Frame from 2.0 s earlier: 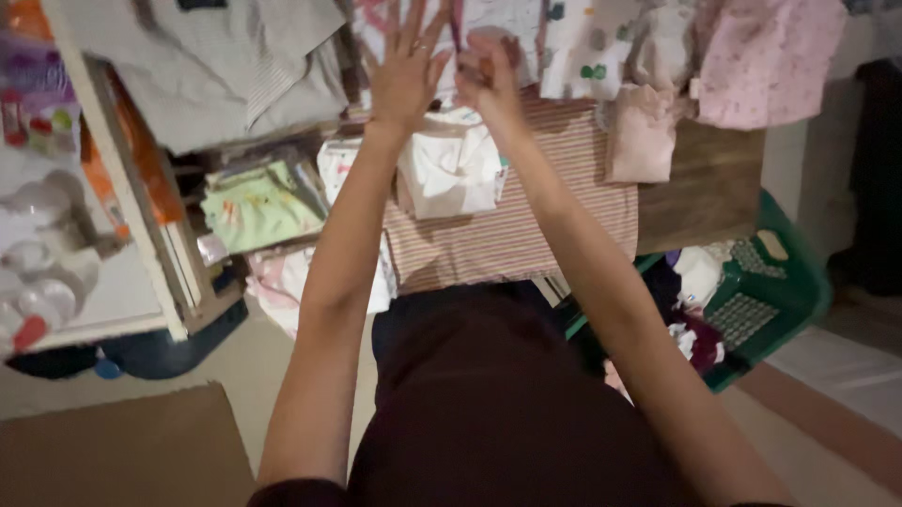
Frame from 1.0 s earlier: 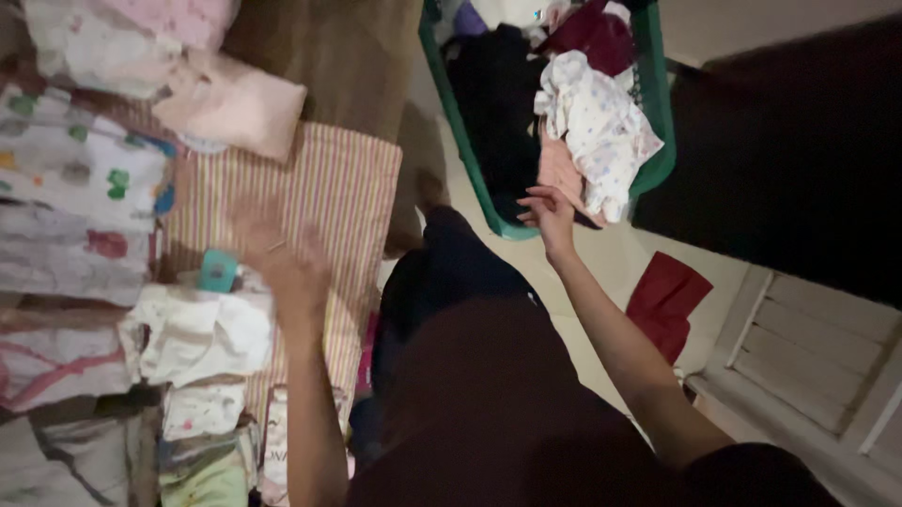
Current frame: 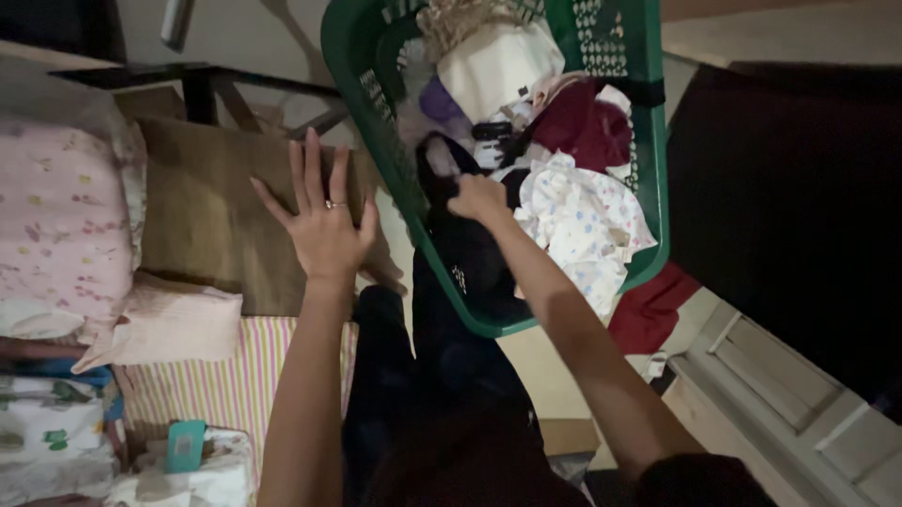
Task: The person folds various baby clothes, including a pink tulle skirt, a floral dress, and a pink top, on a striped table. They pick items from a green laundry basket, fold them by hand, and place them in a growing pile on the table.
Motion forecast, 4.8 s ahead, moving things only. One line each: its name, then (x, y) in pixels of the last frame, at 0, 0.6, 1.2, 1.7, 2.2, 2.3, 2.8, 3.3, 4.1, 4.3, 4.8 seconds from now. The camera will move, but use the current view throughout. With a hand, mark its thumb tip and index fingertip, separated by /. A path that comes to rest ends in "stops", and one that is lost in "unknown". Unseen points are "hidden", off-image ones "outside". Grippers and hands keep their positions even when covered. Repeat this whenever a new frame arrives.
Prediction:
pink tulle skirt: (419, 124) (419, 124) (422, 145) (385, 171) (422, 233) (440, 238) (495, 360) (498, 401) outside outside outside
floral dress with white bows: hidden hidden hidden (489, 173) (536, 189) (556, 198) (595, 255) (599, 304) (542, 453) (524, 499) outside
black garment: (465, 239) (469, 253) (464, 256) (464, 256) (471, 286) (469, 292) (476, 326) (500, 366) stops
left hand: (366, 200)/(343, 148) (367, 201)/(344, 150) (379, 199)/(355, 142) (378, 195)/(358, 138) (375, 196)/(355, 142) (375, 197)/(355, 142) (407, 220)/(386, 154) (474, 231)/(487, 191) outside outside outside
right hand: (455, 205)/(463, 186) (442, 238)/(448, 203) (484, 193)/(482, 182) (498, 240)/(504, 227) (564, 265)/(563, 261) (591, 283)/(586, 272) (662, 354)/(650, 341) (601, 317)/(610, 314) (464, 405)/(459, 370) (526, 473)/(522, 447) outside/(371, 492)

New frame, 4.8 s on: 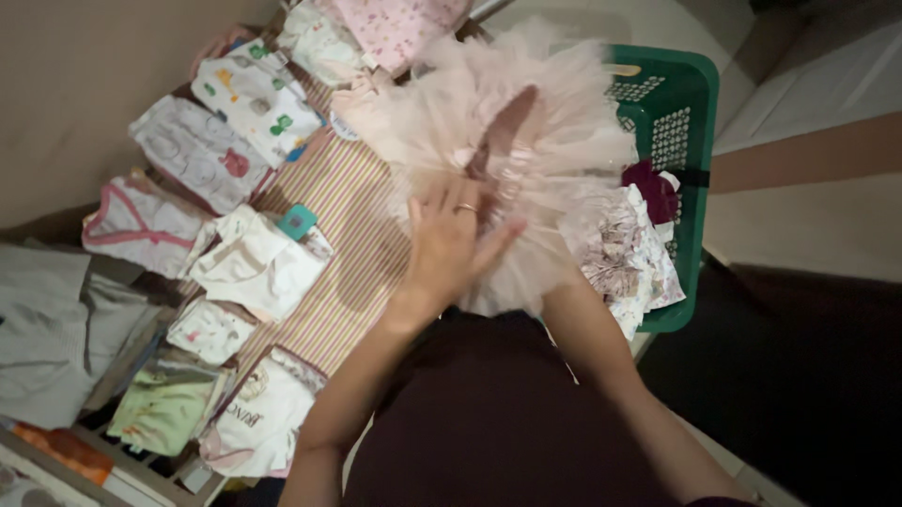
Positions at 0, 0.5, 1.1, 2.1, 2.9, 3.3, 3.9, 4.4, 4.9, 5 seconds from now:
pink tulle skirt: (493, 162) (412, 260) (349, 239) (368, 157) (380, 161) (379, 162) (378, 162) (375, 161) (425, 279) (424, 282)
left hand: (514, 224)/(488, 196) (421, 214)/(417, 192) (310, 219)/(293, 202) (308, 157)/(276, 155) (299, 146)/(282, 134) unknown
right hand: (481, 212)/(472, 203) (489, 175)/(488, 166) (409, 176)/(417, 161) (423, 105)/(413, 93) (434, 103)/(448, 86) unknown

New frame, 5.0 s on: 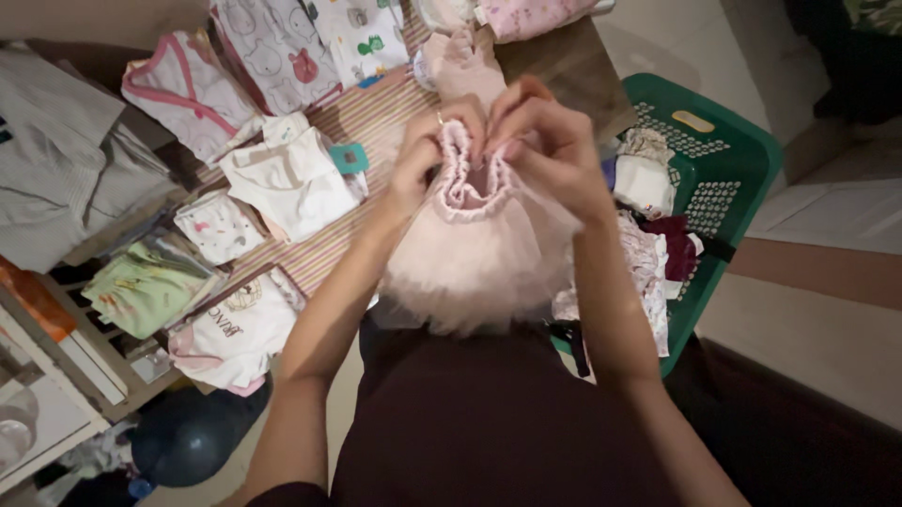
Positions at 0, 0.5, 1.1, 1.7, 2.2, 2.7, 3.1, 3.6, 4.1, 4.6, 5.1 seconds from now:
pink tulle skirt: (476, 246) (464, 189) (482, 202) (451, 138) (441, 168) (463, 165) (510, 160) (589, 51) (585, 35) (593, 59) (572, 64)
pink ruffled top: (465, 68) (465, 68) (465, 68) (465, 68) (465, 68) (465, 68) (465, 68) (489, 29) (534, 2) (594, 25) (580, 24)
left hand: (444, 152)/(468, 149) (471, 162)/(481, 130) (474, 219)/(487, 124) (421, 153)/(415, 112) (423, 186)/(385, 163) (441, 159)/(439, 148) (487, 154)/(483, 136) (480, 59)/(446, 68) (516, 23)/(495, 0) (602, 7)/outside (611, 57)/(634, 20)
right hand: (505, 155)/(506, 152) (500, 144)/(526, 61) (533, 145)/(541, 78) (489, 165)/(487, 150) (467, 177)/(470, 162) (501, 179)/(523, 157) (551, 163)/(522, 154) (616, 70)/(607, 54) (598, 28)/(611, 20) (613, 51)/(591, 46) (613, 69)/(600, 60)

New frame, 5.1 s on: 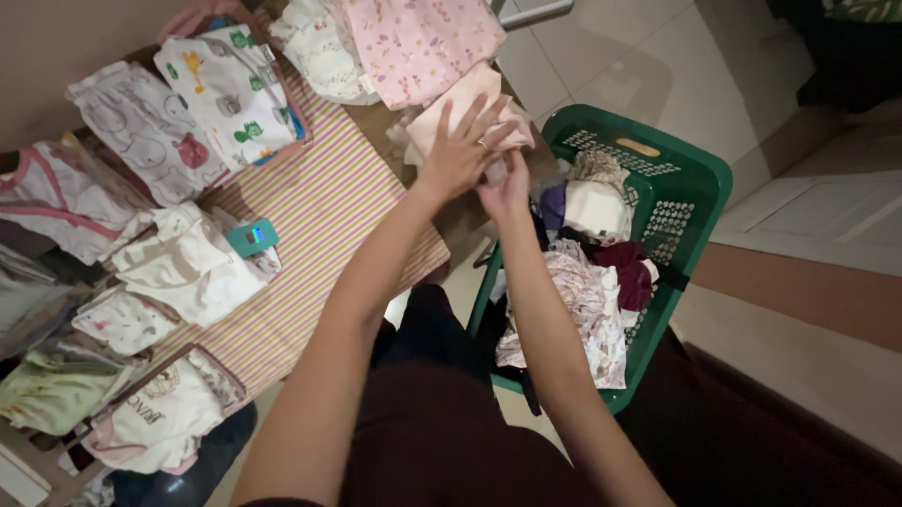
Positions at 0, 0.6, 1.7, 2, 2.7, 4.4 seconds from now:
pink tulle skirt: (472, 148) (435, 300) stops
floral dress with white bows: (564, 303) (574, 313) (584, 328) (469, 316) (343, 291) (244, 281)
pink ruffled top: (465, 120) (471, 178) stops
left hand: (500, 154)/(515, 119) (367, 344)/(349, 347) (327, 372)/(331, 375) (411, 333)/(450, 320) (256, 332)/(297, 314) (94, 423)/(91, 422)
right hand: (515, 148)/(503, 136) (587, 317)/(586, 307) (619, 369)/(626, 347) (462, 429)/(471, 392) (418, 355)/(429, 332) unknown

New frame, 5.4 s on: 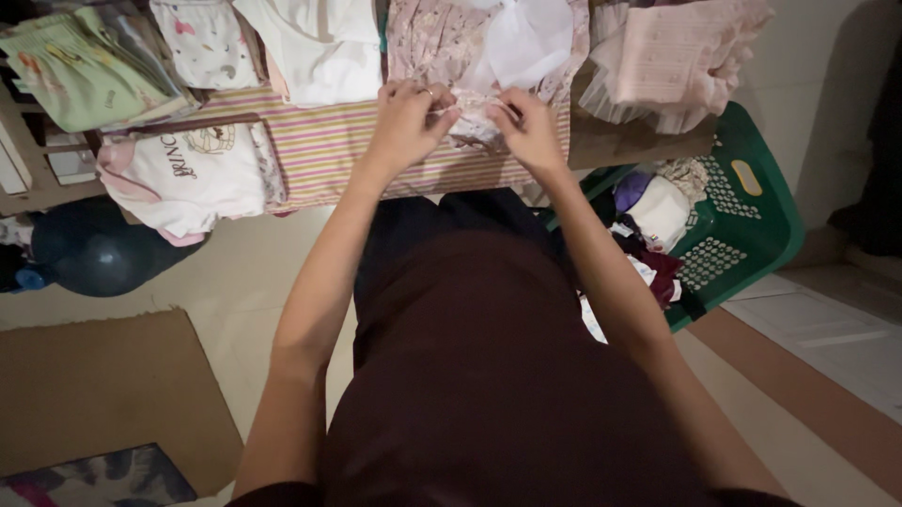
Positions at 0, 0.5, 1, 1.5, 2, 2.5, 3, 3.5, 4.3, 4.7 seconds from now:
floral dress with white bows: (486, 49) (496, 53) (497, 53) (492, 33) outside outside stops
left hand: (457, 116)/(448, 106) (476, 109)/(463, 108) (466, 132)/(454, 107) (453, 143)/(459, 123) (507, 109)/(504, 97) (519, 114)/(506, 98) (507, 103)/(500, 93) (508, 100)/(501, 93) (499, 103)/(497, 90) (494, 91)/(501, 91)
right hand: (490, 111)/(499, 110) (500, 110)/(505, 107) (483, 130)/(488, 120) (503, 108)/(508, 95) (546, 88)/(554, 78) (540, 101)/(535, 100) (543, 96)/(545, 87) (533, 100)/(532, 92) (518, 107)/(527, 92) (517, 105)/(526, 91)

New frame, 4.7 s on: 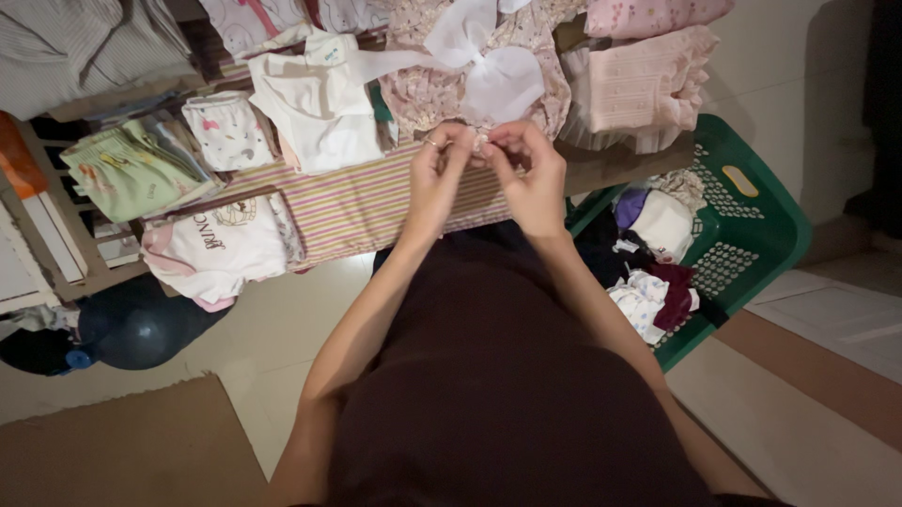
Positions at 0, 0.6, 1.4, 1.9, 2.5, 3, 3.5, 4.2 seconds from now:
floral dress with white bows: (476, 56) (475, 59) (470, 28) (470, 36) (472, 48) (474, 56) stops
left hand: (467, 139)/(474, 138) (471, 145)/(472, 142) (455, 146)/(458, 143) (448, 152)/(452, 149) (453, 155)/(447, 132) (450, 157)/(449, 132) (466, 164)/(447, 146) (466, 161)/(460, 149)
right hand: (488, 148)/(494, 136) (491, 149)/(496, 135) (481, 155)/(485, 144) (481, 163)/(475, 141) (466, 174)/(473, 163) (465, 176)/(471, 150) (481, 149)/(478, 146) (481, 147)/(484, 141)

